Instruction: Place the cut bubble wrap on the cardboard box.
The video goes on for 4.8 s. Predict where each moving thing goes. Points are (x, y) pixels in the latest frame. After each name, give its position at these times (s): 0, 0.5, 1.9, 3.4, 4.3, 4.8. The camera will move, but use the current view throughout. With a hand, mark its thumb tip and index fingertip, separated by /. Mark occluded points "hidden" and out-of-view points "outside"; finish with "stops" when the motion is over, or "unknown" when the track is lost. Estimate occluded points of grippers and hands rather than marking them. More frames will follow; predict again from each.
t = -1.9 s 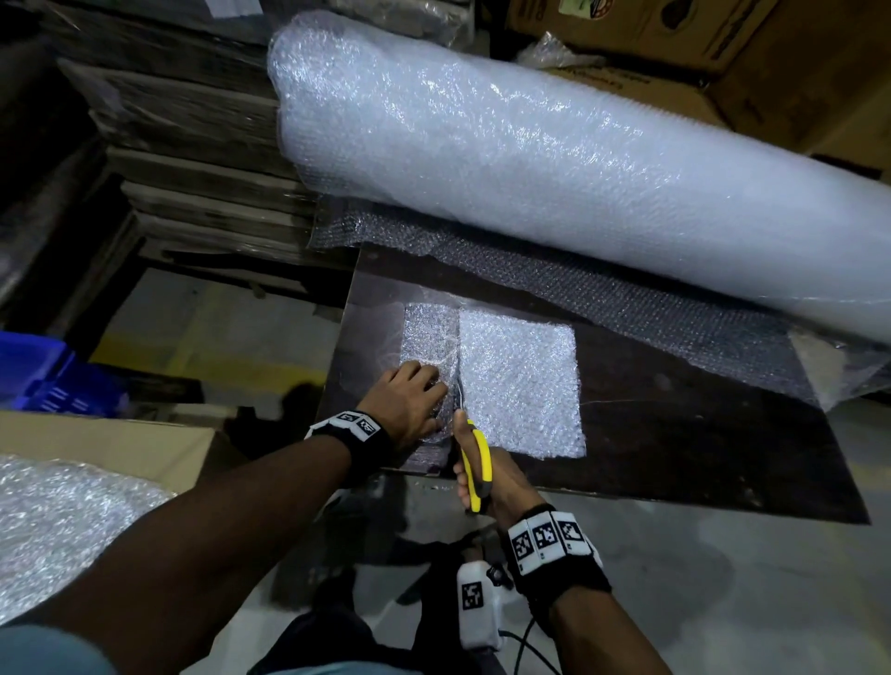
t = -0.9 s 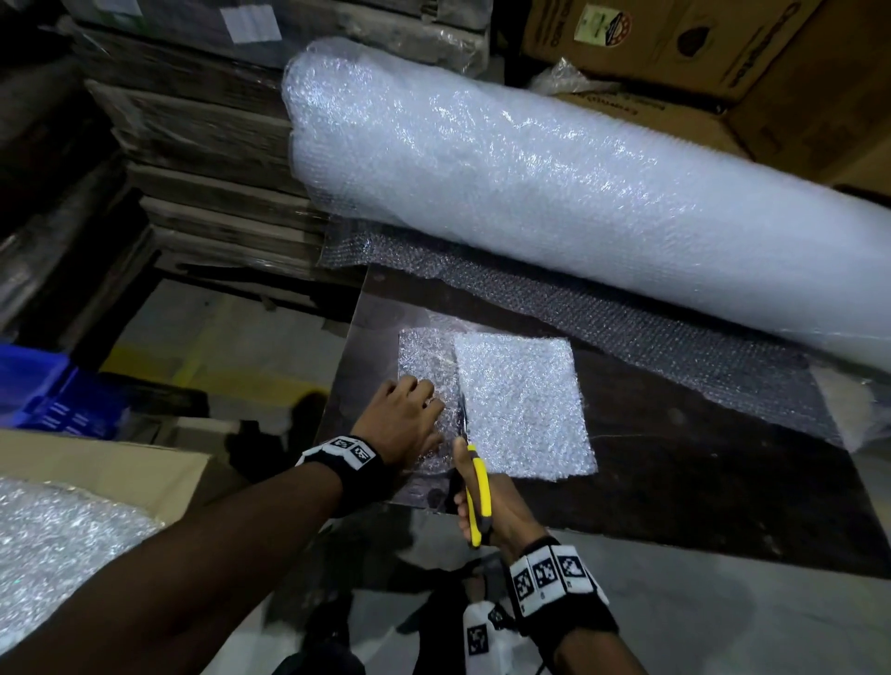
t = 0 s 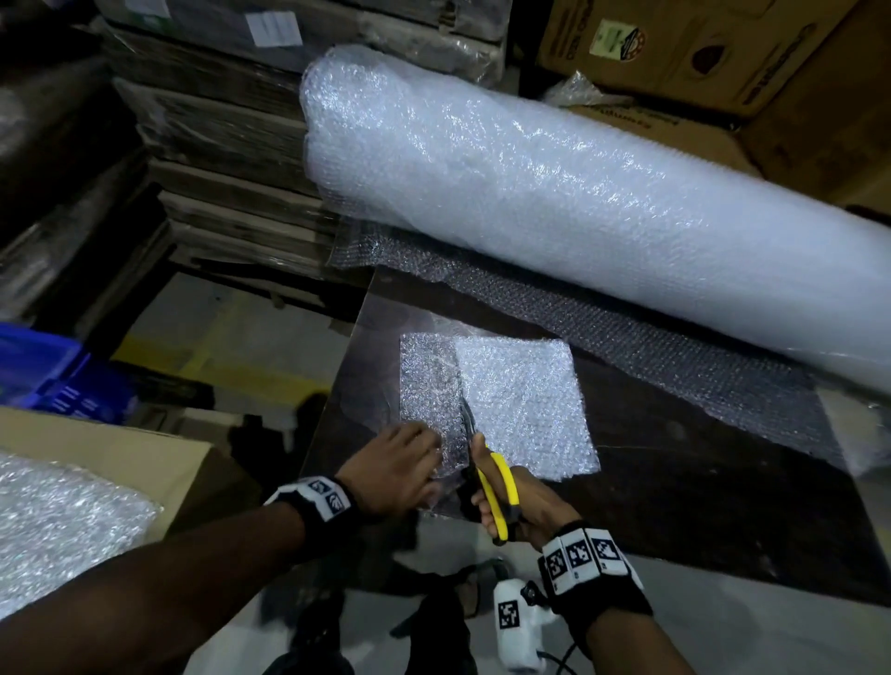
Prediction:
yellow-handled scissors: (486, 468) (495, 466) (499, 469) (500, 462) (498, 442) (493, 432)
left hand: (438, 487)/(430, 459) (444, 551)/(467, 487) (457, 547)/(476, 488) (463, 526)/(480, 488) (456, 526)/(475, 491) (455, 519)/(475, 483)
right hand: (468, 435)/(474, 497) (478, 431)/(481, 493) (476, 447)/(491, 501) (482, 433)/(491, 491) (480, 411)/(491, 468) (469, 406)/(486, 459)

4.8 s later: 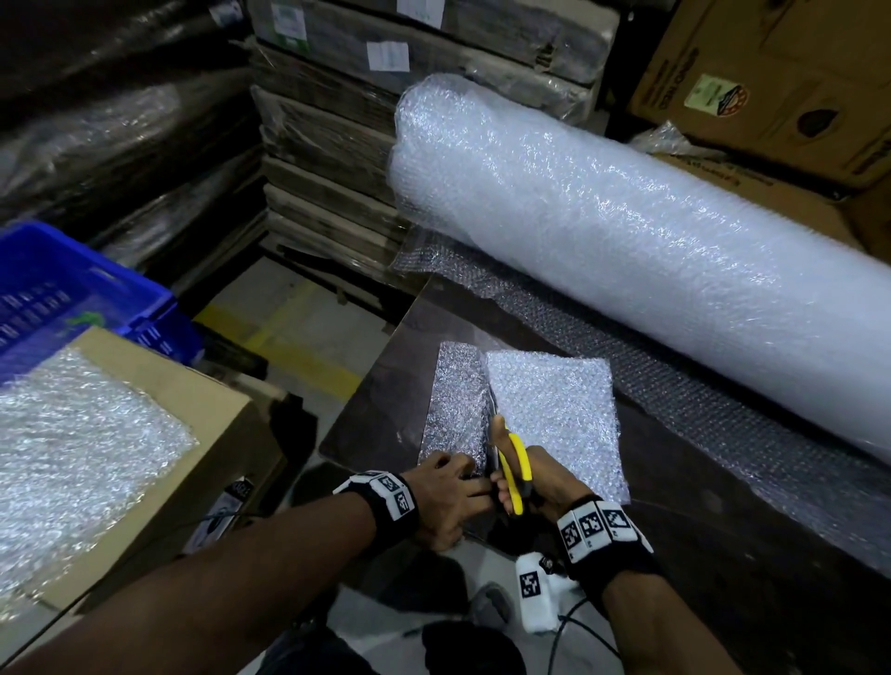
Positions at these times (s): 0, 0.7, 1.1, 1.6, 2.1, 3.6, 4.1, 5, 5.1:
yellow-handled scissors: (508, 448) (505, 422) (505, 404) (506, 393) (509, 370) (685, 530) (662, 495) stops
narrow bubble wrap strip: (458, 406) (459, 406) (458, 404) (459, 401) (458, 401) (481, 424) (485, 412) (465, 412) (461, 408)
left hand: (453, 527)/(481, 497) (456, 529)/(487, 496) (454, 527)/(490, 491) (444, 537)/(474, 504) (451, 529)/(493, 492) (527, 536)/(518, 516) (469, 463)/(468, 433) (441, 421)/(442, 412) (431, 422)/(434, 409)
right hand: (489, 417)/(496, 474) (484, 388)/(489, 451) (484, 370)/(485, 425) (486, 358)/(489, 416) (491, 340)/(490, 381) (665, 554)/(694, 554) (646, 484)/(651, 491) (590, 460)/(622, 442) (578, 447)/(596, 427)

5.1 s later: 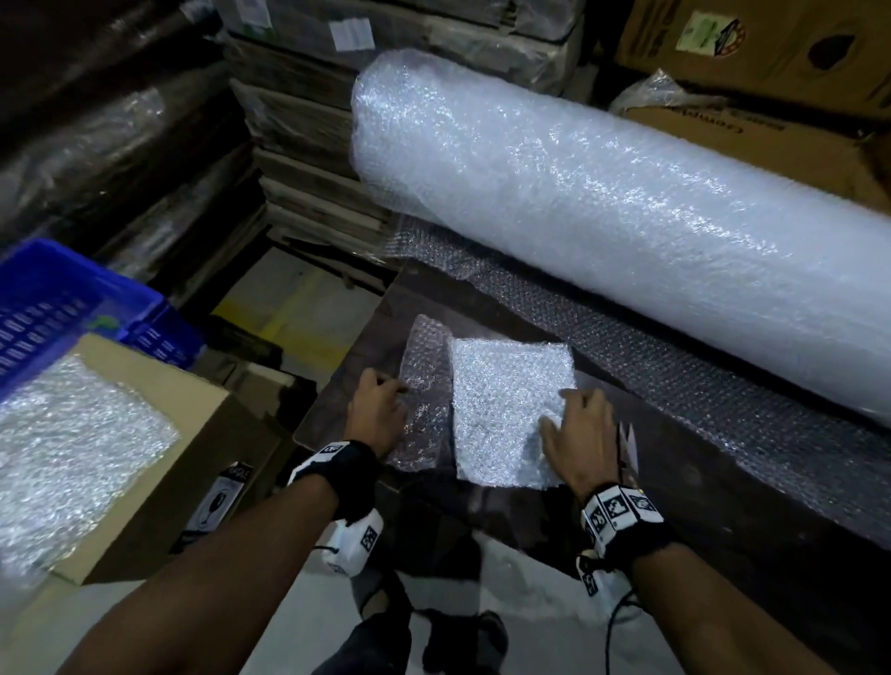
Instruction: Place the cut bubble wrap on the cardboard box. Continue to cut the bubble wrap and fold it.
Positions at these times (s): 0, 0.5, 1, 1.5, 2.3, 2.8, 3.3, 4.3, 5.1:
narrow bubble wrap strip: (423, 394) (323, 428) (249, 417) (77, 419) (47, 419) (47, 419) (61, 423) hidden hidden
stack of bubble wrap squares: (511, 412) (511, 412) (511, 412) (511, 412) (511, 412) (511, 412) (511, 412) (426, 384) (430, 378)
left hand: (399, 408)/(402, 395) (297, 435)/(305, 416) (231, 411)/(248, 388) (48, 447)/(54, 427) outside (69, 464)/(70, 446) (119, 421)/(98, 407) (428, 406)/(424, 410) (426, 370)/(440, 387)
right hand: (543, 427)/(563, 406) (410, 420)/(432, 393) (412, 417)/(424, 380) (410, 420)/(422, 384) (409, 420)/(422, 382) (410, 420)/(422, 382) (417, 413)/(430, 385) (473, 417)/(481, 405) (431, 359)/(440, 372)

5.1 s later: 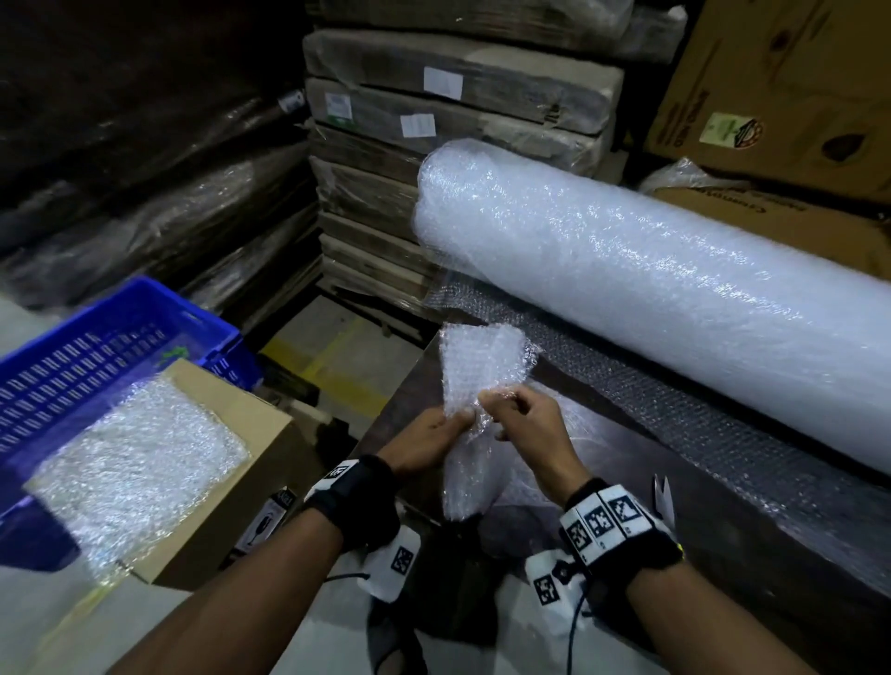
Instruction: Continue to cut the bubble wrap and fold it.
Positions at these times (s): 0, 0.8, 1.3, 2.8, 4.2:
stack of bubble wrap squares: (480, 411) (417, 394) (404, 400) (153, 417) (115, 455)
left hand: (480, 401)/(488, 421) (387, 386)/(387, 387) (374, 393)/(370, 401) (80, 434)/(104, 456) (87, 497)/(41, 478)
right hand: (483, 393)/(489, 406) (629, 471)/(636, 475) (642, 483)/(641, 492) (191, 386)/(188, 381) (177, 415)/(175, 400)

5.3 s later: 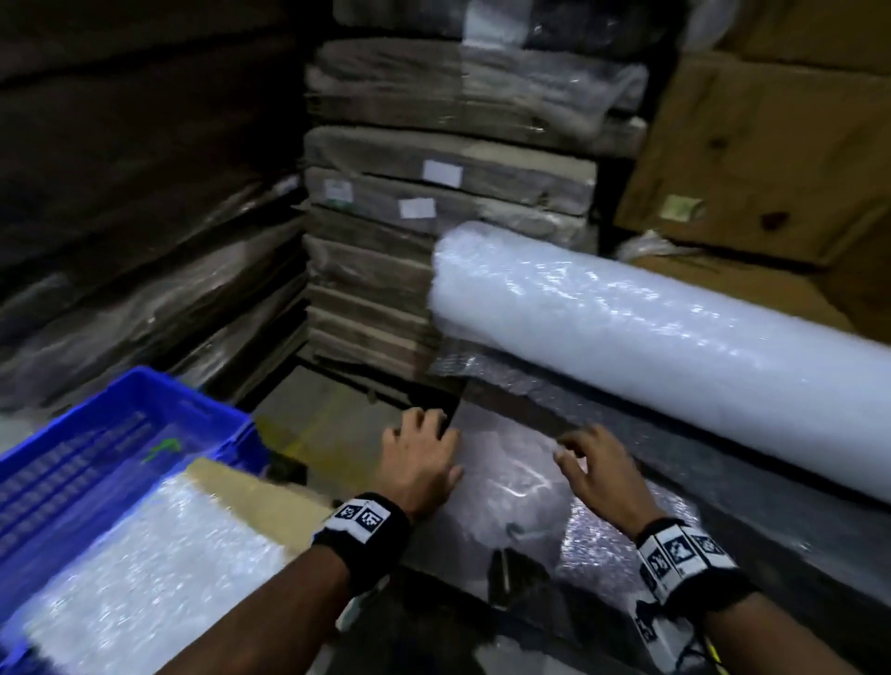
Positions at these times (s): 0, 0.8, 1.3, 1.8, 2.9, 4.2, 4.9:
large bubble wrap roll: (661, 348) (708, 360) (656, 345) (652, 340) (571, 326) (576, 342) (611, 345)
left hand: (463, 472)/(451, 439) (571, 419)/(573, 405) (568, 408)/(571, 392) (543, 405)/(544, 395) (458, 380)/(465, 372) (525, 448)/(518, 447) (476, 437)/(491, 422)
right hand: (555, 455)/(557, 450) (777, 424)/(791, 341) (772, 420)/(782, 331) (773, 415)/(784, 329) (663, 384)/(668, 306) (676, 416)/(681, 330) (645, 391)/(639, 313)

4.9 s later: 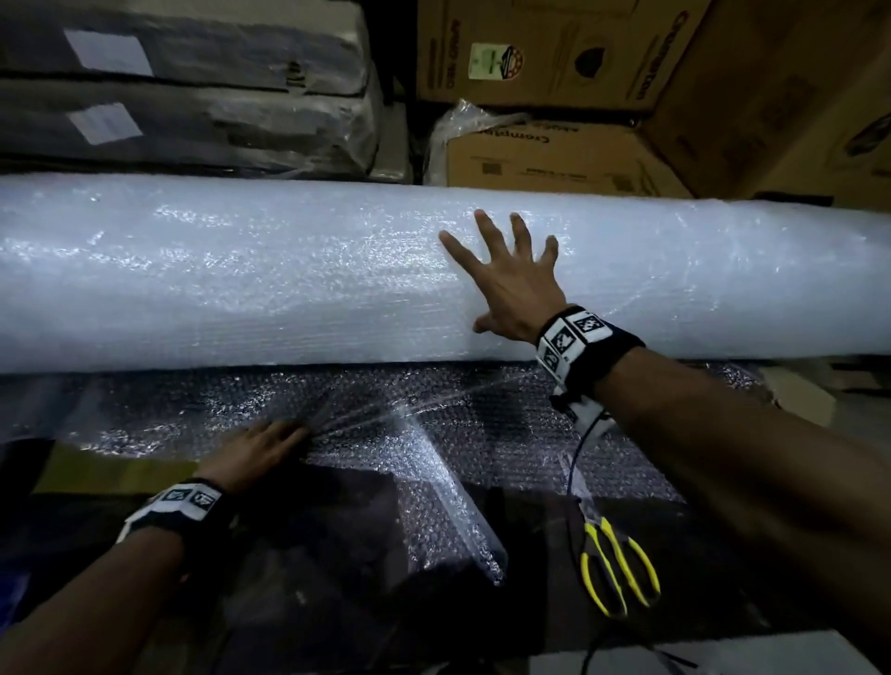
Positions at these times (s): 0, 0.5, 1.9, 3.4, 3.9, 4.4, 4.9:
large bubble wrap roll: (439, 276) (460, 287) (507, 289) (536, 351) (569, 376) (571, 278) (554, 274)
single clear bubble wrap sheet: (443, 498) (444, 494) (459, 568) (425, 540) stops
left hand: (289, 460)/(308, 429) (403, 561)/(411, 497) (503, 643)/(494, 586) (402, 544)/(420, 515) (593, 557)/(561, 519) (584, 560)/(560, 514) (583, 565)/(562, 514)
right hand: (481, 334)/(451, 235) (542, 355)/(552, 275) (615, 518)/(616, 465) (701, 551)/(679, 534) (680, 494)/(673, 463) (654, 385)/(658, 337) (640, 361)/(647, 315)

